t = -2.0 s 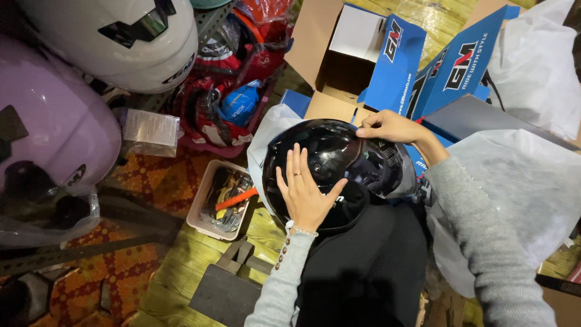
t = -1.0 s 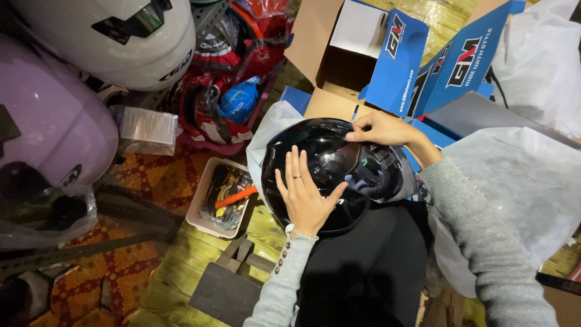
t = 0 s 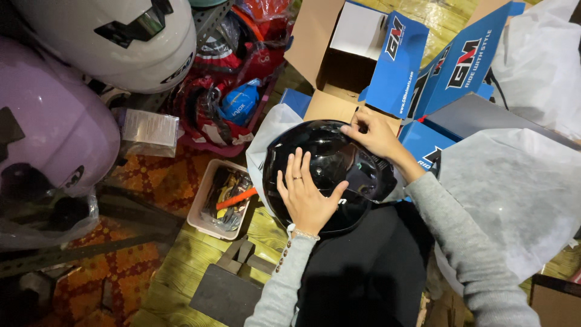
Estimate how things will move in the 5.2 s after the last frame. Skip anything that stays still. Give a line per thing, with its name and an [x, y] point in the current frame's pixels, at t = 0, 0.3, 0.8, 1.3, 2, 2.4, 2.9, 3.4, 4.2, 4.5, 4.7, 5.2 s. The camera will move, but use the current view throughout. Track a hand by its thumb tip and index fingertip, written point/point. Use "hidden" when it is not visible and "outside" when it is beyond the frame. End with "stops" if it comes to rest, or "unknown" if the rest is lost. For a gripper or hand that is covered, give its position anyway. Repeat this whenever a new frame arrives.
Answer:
long yellow-handled screwdriver: hidden hidden hidden [388, 132] [342, 146] [312, 186] [320, 143] [463, 115] hidden hidden hidden hidden
left hand: [350, 187]/[309, 158] [349, 179]/[310, 153] [349, 179]/[311, 153] [348, 178]/[311, 152] [349, 180]/[309, 151] [330, 175]/[310, 152] [335, 181]/[311, 151] [348, 176]/[309, 151] stops
right hand: [343, 135]/[357, 137] [395, 121]/[398, 126] [386, 171]/[385, 149] [387, 143]/[422, 106] [328, 166]/[338, 131] [316, 202]/[300, 200] [311, 160]/[311, 130] [479, 113]/[506, 87] [402, 176]/[407, 181] [407, 171]/[409, 178] [406, 160]/[415, 161] [327, 164]/[331, 158]

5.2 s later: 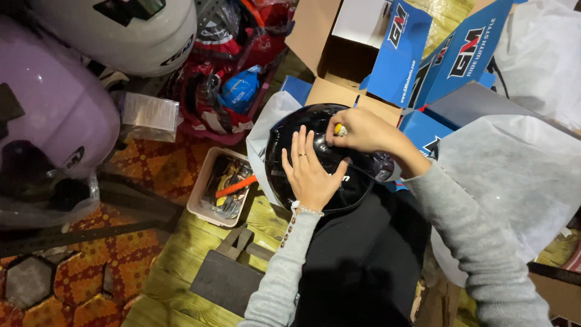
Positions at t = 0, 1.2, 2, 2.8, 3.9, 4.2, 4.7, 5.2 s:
long yellow-handled screwdriver: hidden [375, 132] [346, 112] [335, 129] [335, 121] [332, 127] hidden hidden
right hand: [329, 150]/[333, 144] [444, 97]/[409, 118] [342, 109]/[338, 100] [368, 153]/[337, 155] [319, 132]/[362, 124] [334, 133]/[330, 122] [318, 146]/[329, 112] [326, 137]/[333, 110]

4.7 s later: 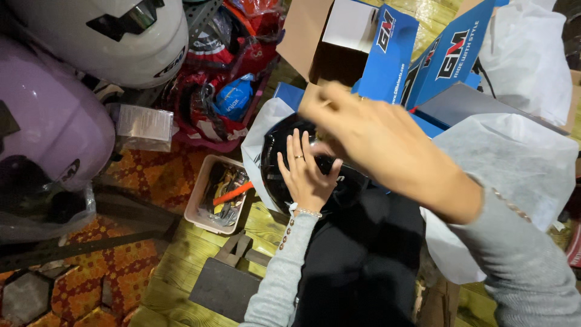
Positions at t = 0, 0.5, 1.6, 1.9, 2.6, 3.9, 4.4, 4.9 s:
long yellow-handled screwdriver: hidden hidden [325, 133] [327, 117] [324, 120] [333, 117] [331, 114] [327, 116]
right hand: [310, 149]/[319, 116] [318, 140]/[323, 113] [332, 144]/[317, 127] [305, 109]/[357, 112] [319, 141]/[308, 126] [317, 100]/[364, 107] [310, 111]/[358, 100] [309, 140]/[329, 97]

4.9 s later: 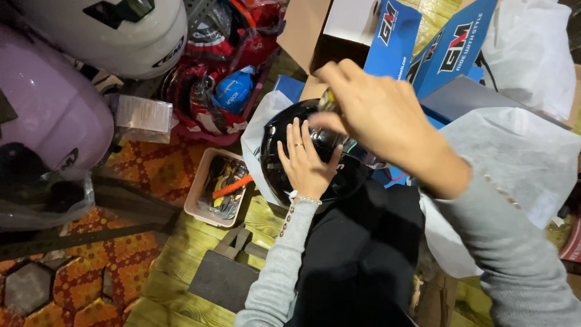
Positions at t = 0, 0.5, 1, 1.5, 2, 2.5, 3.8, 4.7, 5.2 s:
glossy black helmet with visor: [319, 152] [320, 151] [319, 153] [320, 151] [319, 153] [321, 152] [316, 154] [324, 128] [322, 128]
long yellow-handled screwdriver: [326, 106] [330, 109] [322, 109] [328, 101] [316, 110] [337, 106] [368, 112] [409, 115] [401, 119]
white cloth helmet bag with logo: [258, 126] [258, 126] [258, 126] [258, 126] [258, 126] [258, 126] [258, 126] [248, 126] [268, 100]
left hand: [342, 149]/[305, 126] [343, 148]/[306, 126] [343, 149]/[305, 126] [341, 146]/[306, 126] [340, 148]/[302, 127] [345, 149]/[304, 126] [269, 118]/[264, 135] [243, 138]/[258, 122] [239, 134]/[258, 157]
right hand: [307, 130]/[328, 87] [320, 123]/[323, 82] [327, 126]/[310, 102] [314, 117]/[343, 94] [312, 120]/[313, 98] [330, 117]/[344, 96] [352, 132]/[363, 125] [391, 125]/[382, 136] [396, 119]/[384, 131]

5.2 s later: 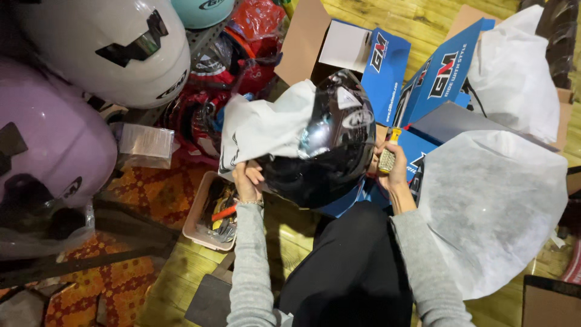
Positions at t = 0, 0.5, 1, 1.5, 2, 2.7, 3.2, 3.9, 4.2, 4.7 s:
glossy black helmet with visor: [318, 150] [334, 164] [338, 165] [329, 154] [325, 155] [322, 152] [321, 149] [322, 152] [311, 149] [313, 148]
long yellow-handled screwdriver: [393, 141] [396, 152] [363, 148] [361, 151] [361, 153] [371, 154] [389, 158] [385, 148] [394, 150] [400, 137]
white cloth helmet bag with logo: [265, 125] [274, 138] [276, 134] [258, 115] [260, 116] [275, 128] stops
left hand: [238, 157]/[256, 179] [271, 170]/[278, 171] [327, 189]/[332, 179] [291, 99]/[289, 100] [279, 116]/[274, 120] [342, 191]/[327, 157] [351, 177]/[325, 146] [338, 186]/[324, 154] [338, 188]/[322, 157] [341, 194]/[332, 156]
right hand: [389, 141]/[378, 152] [387, 150]/[386, 156] [347, 165]/[350, 161] [346, 167]/[352, 149] [348, 169]/[351, 150] [378, 181]/[391, 154] [395, 165]/[424, 136] [394, 153]/[424, 128] [392, 153]/[420, 125] [415, 138]/[447, 119]

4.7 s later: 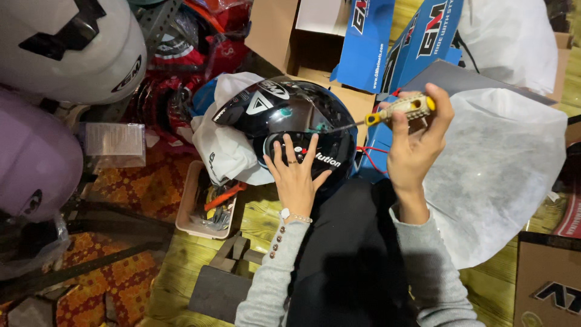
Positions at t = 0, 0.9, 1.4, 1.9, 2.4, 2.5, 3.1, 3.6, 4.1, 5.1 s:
long yellow-handled screwdriver: [383, 115] [359, 114] [348, 114] [351, 113] [353, 109] [357, 104] [360, 98] [362, 101] [365, 98] [361, 92]
left hand: [330, 176]/[316, 139] [326, 175]/[312, 137] [327, 172]/[308, 136] [326, 153]/[316, 136] [324, 132]/[315, 119] [322, 131]/[323, 118] [327, 125]/[329, 117] [335, 126]/[328, 123] [333, 126]/[330, 114] [327, 126]/[326, 119]
right hand: [399, 115]/[434, 90] [365, 120]/[384, 96] [363, 119]/[359, 111] [363, 118]/[364, 110] [366, 115]/[359, 113] [367, 117]/[363, 94] [365, 82]/[399, 80] [374, 88]/[386, 85] [374, 96]/[378, 86] [383, 100]/[373, 72]

